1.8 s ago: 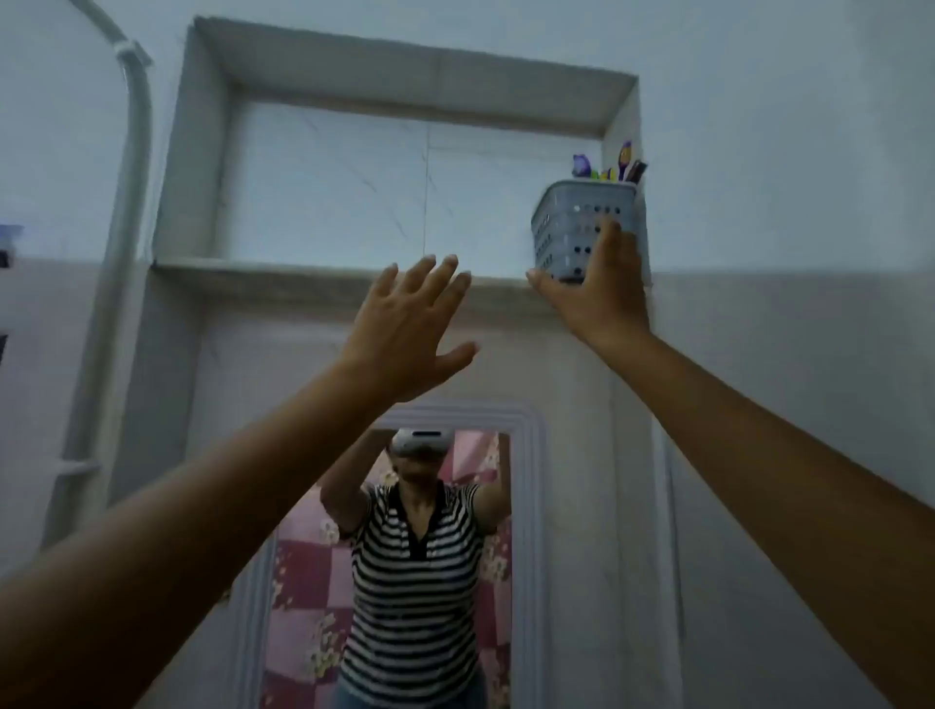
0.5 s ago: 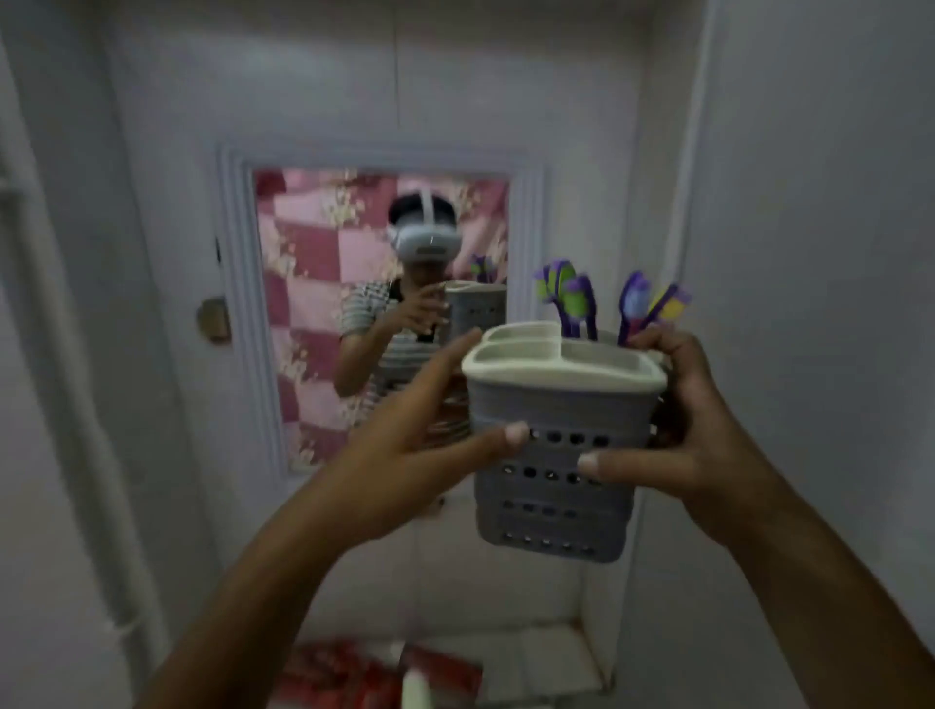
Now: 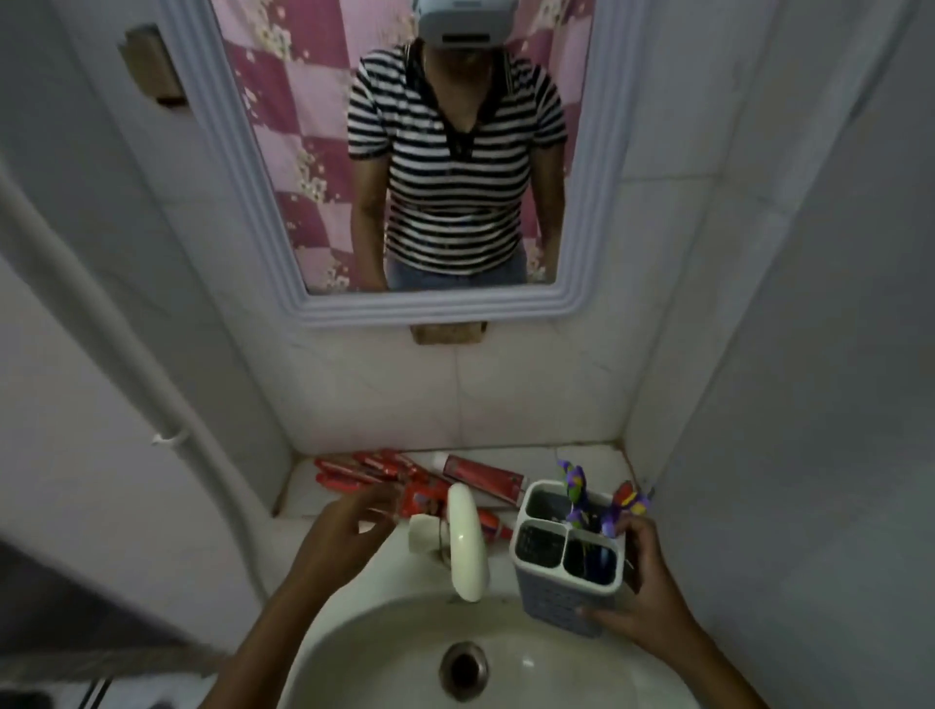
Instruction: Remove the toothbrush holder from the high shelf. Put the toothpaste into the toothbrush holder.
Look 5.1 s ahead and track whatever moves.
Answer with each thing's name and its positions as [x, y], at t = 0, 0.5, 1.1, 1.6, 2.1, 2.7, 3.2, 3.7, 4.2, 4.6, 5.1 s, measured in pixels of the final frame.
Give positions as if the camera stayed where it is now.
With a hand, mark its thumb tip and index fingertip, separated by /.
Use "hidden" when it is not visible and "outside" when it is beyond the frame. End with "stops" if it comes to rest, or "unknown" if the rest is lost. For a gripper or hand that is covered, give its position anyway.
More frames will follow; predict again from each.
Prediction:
gray perforated toothbrush holder: [568, 558] [563, 532] stops
dark red Colgate toothpaste tube: [479, 477] [488, 472] [489, 406] [531, 494] [530, 508] stops
large red Closeup toothpaste tube: [443, 506] [443, 506] [443, 506] [443, 506] [478, 513] [508, 429] [530, 482] [524, 487] stops
small red toothpaste tube: [405, 465] [405, 465] [405, 465] [405, 465] [405, 465] [405, 465] [405, 465] [405, 465] [433, 472] [440, 472] [494, 414]
left hand: [390, 524]/[404, 499] [464, 476]/[477, 449] [498, 438]/[505, 406] [537, 478]/[545, 468] [453, 502]/[457, 496] [498, 412]/[512, 404] [551, 475]/[562, 458] [484, 438]/[486, 435] [417, 461]/[430, 458] [431, 468]/[438, 460] [501, 407]/[492, 398]
right hand: [583, 620]/[605, 534] [581, 590]/[592, 503] [584, 589]/[592, 504] [574, 579]/[590, 502] [573, 580]/[589, 502] [579, 583]/[589, 498] [578, 583]/[588, 499] [577, 584]/[587, 498] [577, 588]/[587, 498] [575, 585]/[582, 499] [569, 580]/[584, 495]

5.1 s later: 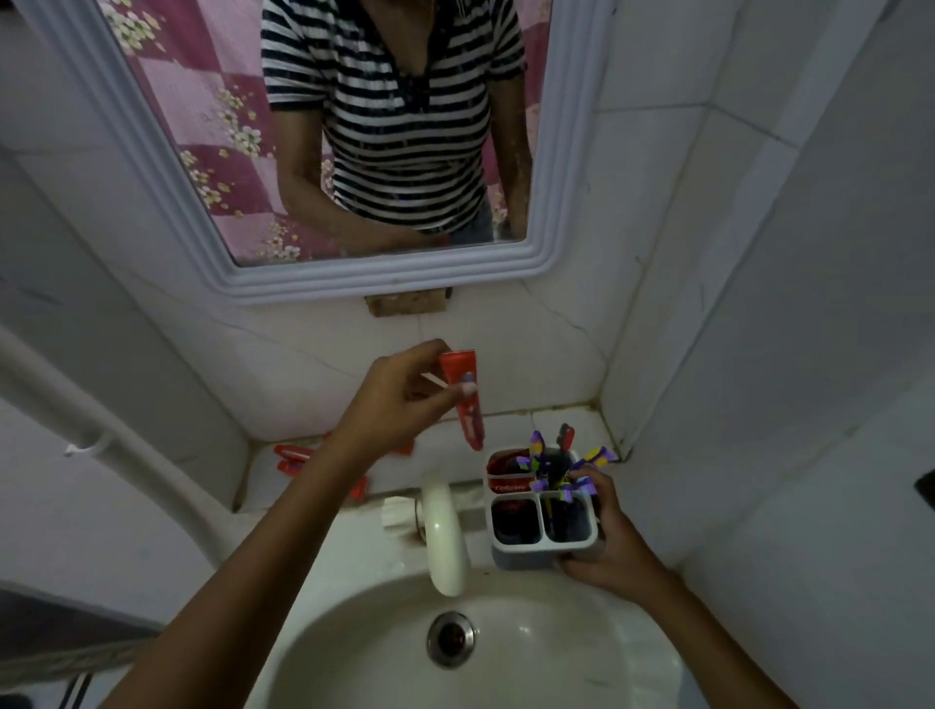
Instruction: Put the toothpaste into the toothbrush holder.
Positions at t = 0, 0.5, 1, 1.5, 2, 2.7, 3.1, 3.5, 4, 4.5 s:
small red toothpaste tube: [466, 396] [513, 536] stops
small red toothpaste tube: [397, 444] [397, 444] [399, 429] [501, 457] [497, 522] stops
small red toothpaste tube: [297, 453] [297, 453] [297, 453] [297, 453] [318, 459] [339, 454] [457, 417] [510, 517] stops
small red toothpaste tube: [310, 477] [310, 477] [310, 477] [310, 477] [310, 477] [310, 477] [310, 477] [310, 477] [328, 491] [529, 461]
left hand: [473, 386]/[463, 375] [429, 416]/[445, 408] [393, 449]/[397, 436] [499, 468]/[507, 435] [352, 468]/[355, 438] [359, 484]/[348, 444] [461, 421]/[460, 389] [491, 442]/[484, 423] [318, 515]/[321, 495] [539, 449]/[525, 423]

